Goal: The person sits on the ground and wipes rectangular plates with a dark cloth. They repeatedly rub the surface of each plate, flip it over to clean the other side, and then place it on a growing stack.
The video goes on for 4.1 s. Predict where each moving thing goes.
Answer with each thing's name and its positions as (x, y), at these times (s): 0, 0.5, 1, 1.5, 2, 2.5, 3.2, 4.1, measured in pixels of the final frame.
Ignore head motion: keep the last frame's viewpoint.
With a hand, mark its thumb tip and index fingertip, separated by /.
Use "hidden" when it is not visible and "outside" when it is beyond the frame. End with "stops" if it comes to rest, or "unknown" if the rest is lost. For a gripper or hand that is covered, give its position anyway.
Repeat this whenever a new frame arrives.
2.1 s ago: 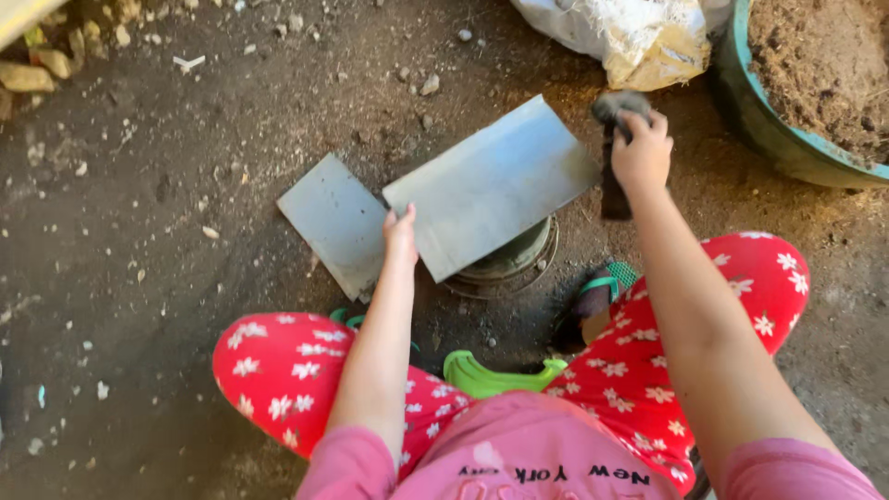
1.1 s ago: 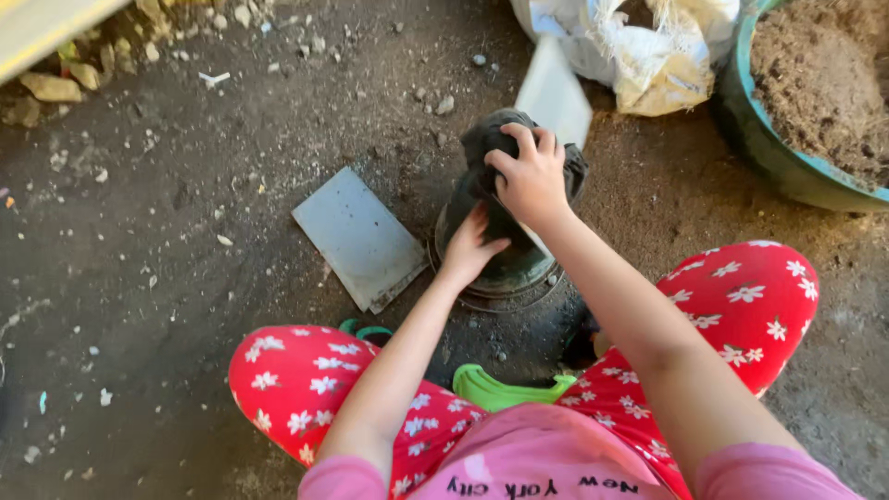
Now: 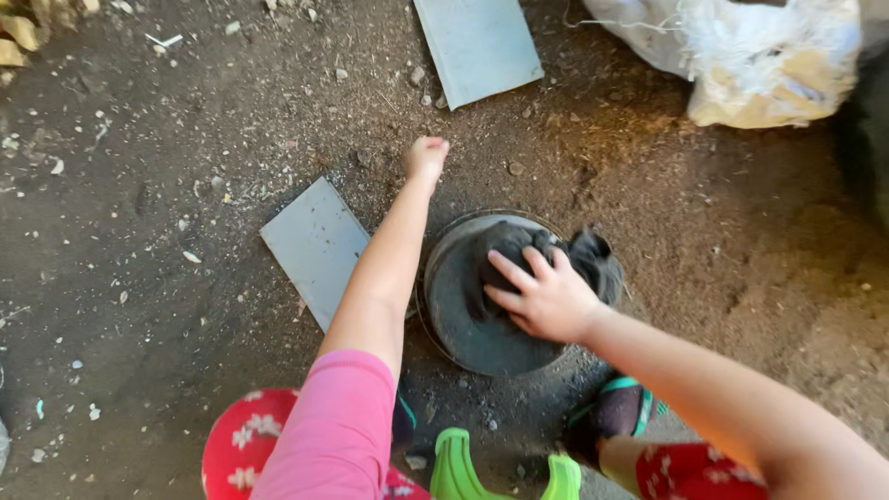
dark cloth: (549, 264) (543, 285) (543, 242) (651, 176) (444, 284) (636, 151) (748, 205) (716, 166)
rectangular metal plate: (476, 42) (477, 47) (400, 86) (466, 252) (538, 267) (511, 280) (501, 269) (523, 244)
left hand: (448, 138)/(442, 137) (451, 90)/(452, 97) (282, 77)/(277, 72) (324, 217)/(323, 212) (416, 299)/(429, 286) (415, 301)/(422, 292) (416, 314)/(423, 300) (527, 408)/(526, 399)
right hand: (516, 314)/(489, 288) (517, 343)/(489, 315) (508, 285)/(488, 259) (641, 203)/(639, 170) (430, 321)/(415, 296) (616, 163)/(607, 135) (680, 216)/(681, 186) (744, 154)/(746, 108)

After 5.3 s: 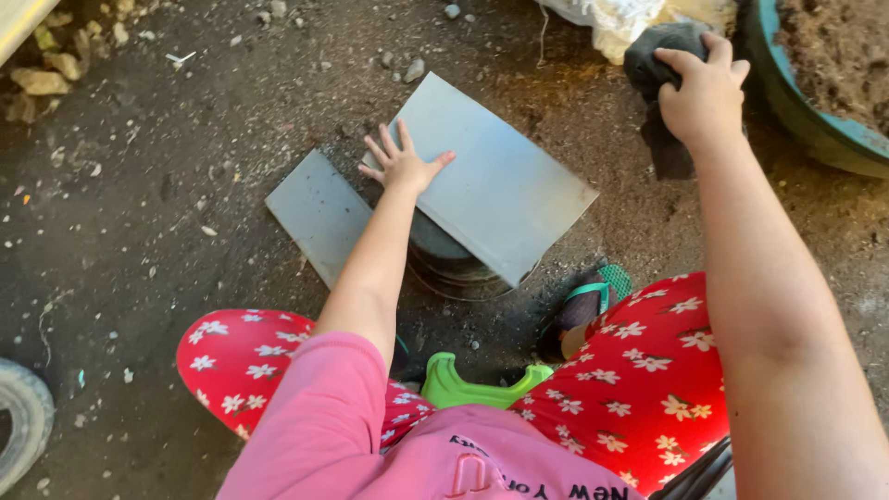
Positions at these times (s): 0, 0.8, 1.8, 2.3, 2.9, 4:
dark cloth: (664, 86) (476, 191) (634, 138) (394, 96) (615, 114) (455, 214)
rectangular metal plate: (486, 178) (483, 212) (471, 195) (484, 153) (445, 171) (313, 61)
left hand: (457, 157)/(400, 119) (401, 241)/(398, 237) (390, 239)/(395, 236) (364, 206)/(362, 197) (371, 215)/(377, 217) (349, 190)/(343, 183)
right hand: (670, 91)/(661, 56) (452, 212)/(441, 200) (610, 147)/(605, 123) (412, 168)/(368, 144) (650, 81)/(631, 53) (449, 231)/(439, 203)

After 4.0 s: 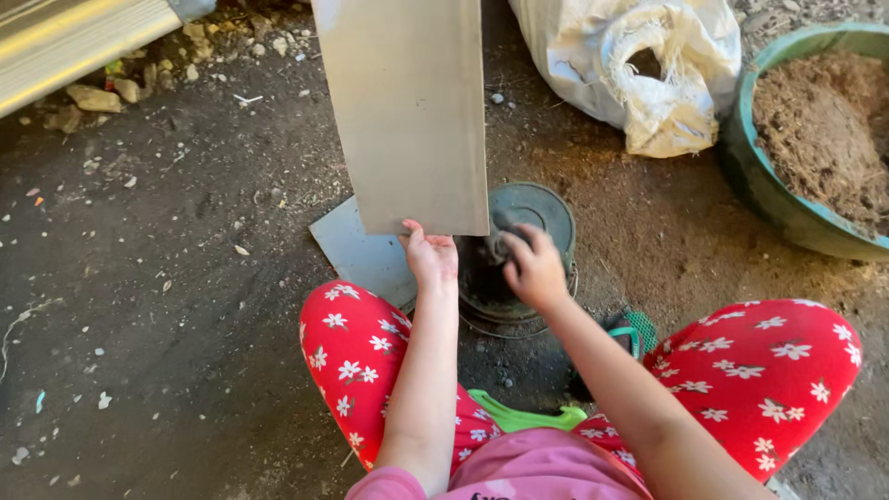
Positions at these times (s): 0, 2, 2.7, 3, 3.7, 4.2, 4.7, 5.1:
dark cloth: (497, 257) (510, 242) (530, 239) (532, 244) (534, 241) (528, 237) (519, 221) (600, 177)
rectangular metal plate: (410, 111) outside hidden hidden hidden hidden hidden hidden
rectangular metal plate: (361, 253) (361, 253) (361, 253) (361, 253) (361, 253) (360, 249) (369, 203) (488, 232)
left hand: (408, 222)/(401, 218) (425, 276)/(428, 279) (392, 324)/(370, 332) (390, 332)/(353, 339) (393, 330)/(346, 335) (373, 296)/(364, 305) (329, 227)/(325, 229) (392, 240)/(397, 241)

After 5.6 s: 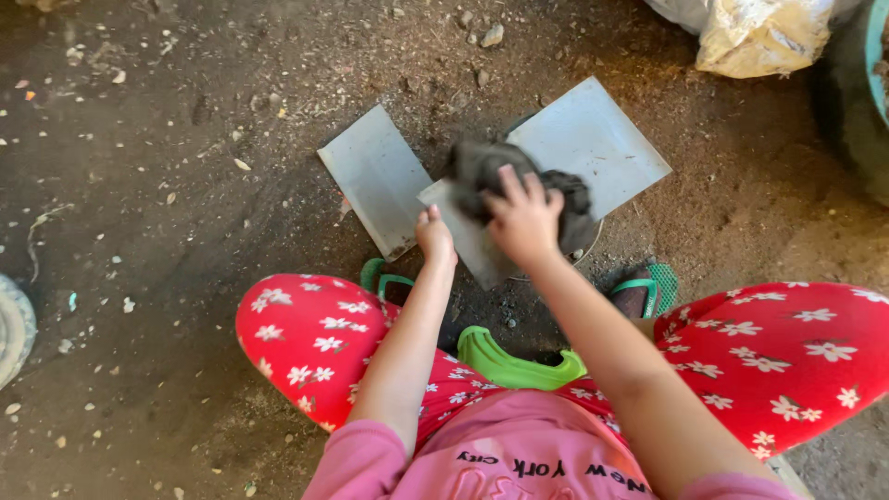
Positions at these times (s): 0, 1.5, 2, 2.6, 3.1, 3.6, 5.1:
dark cloth: (514, 187) (689, 79) (708, 85) (728, 90) (508, 184) (636, 100) (722, 84)
rectangular metal plate: (549, 178) (529, 174) (524, 183) (526, 112) (531, 205) (518, 190) (495, 121)
left hand: (433, 202)/(442, 206) (559, 112)/(580, 128) (646, 158)/(655, 130) (424, 47)/(423, 59) (418, 214)/(418, 217) (417, 206)/(421, 212) (376, 179)/(383, 169)
right hand: (505, 221)/(497, 198) (721, 90)/(705, 47) unknown

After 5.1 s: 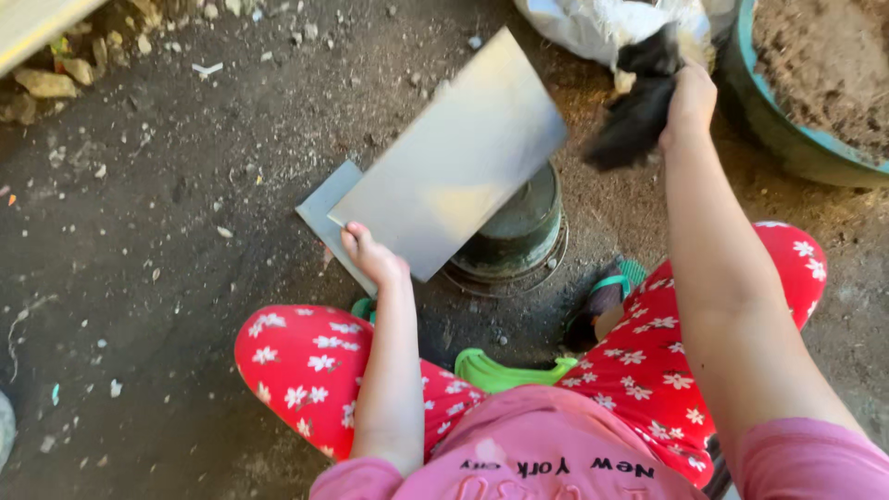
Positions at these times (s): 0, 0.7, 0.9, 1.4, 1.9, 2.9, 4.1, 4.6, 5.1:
dark cloth: (639, 100) (548, 175) (644, 122) (587, 168) (495, 187) (582, 121) (617, 85) (695, 96) (597, 109)
rectangular metal plate: (451, 156) (374, 82) (471, 114) (507, 213) (505, 205) (485, 210) (504, 199) (511, 192) (478, 195)
left hand: (351, 222)/(357, 213) (340, 185)/(337, 179) (403, 201)/(407, 192) (406, 253)/(396, 247) (425, 259)/(431, 259) (401, 251)/(406, 255) (545, 46)/(587, 65) (541, 165)/(537, 148) (373, 186)/(368, 201)
right hand: (679, 69)/(664, 53) (571, 158)/(567, 143) (683, 98)/(684, 82) (606, 136)/(600, 109) (479, 209)/(471, 194) (562, 131)/(562, 117) (630, 140)/(616, 91) (698, 95)/(706, 52) (604, 116)/(595, 76)

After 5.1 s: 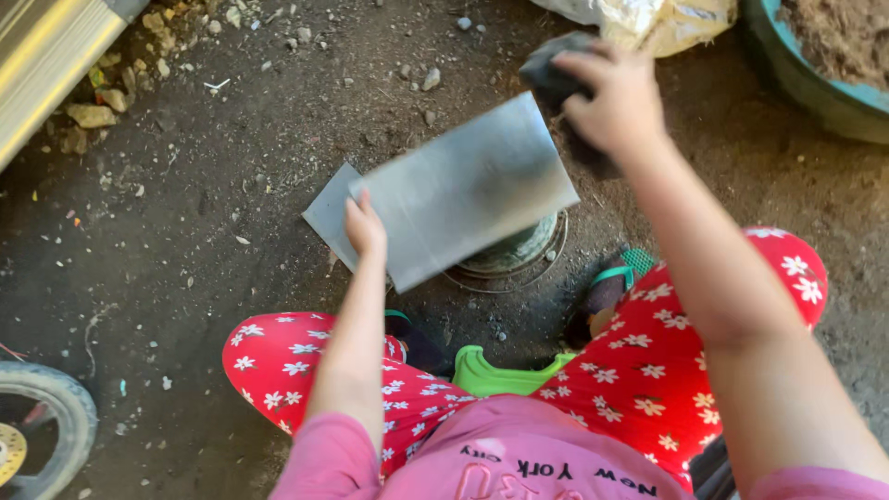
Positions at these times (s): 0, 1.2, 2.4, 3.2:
dark cloth: (567, 94) (460, 201) (462, 234) (562, 56)
rectangular metal plate: (465, 190) (482, 221) (472, 205) (424, 200)
left hand: (364, 189)/(363, 203) (395, 250)/(400, 263) (388, 254)/(391, 252) (380, 232)/(384, 232)
right hand: (576, 101)/(560, 59) (442, 236)/(432, 210) (455, 283)/(438, 265) (541, 99)/(516, 81)

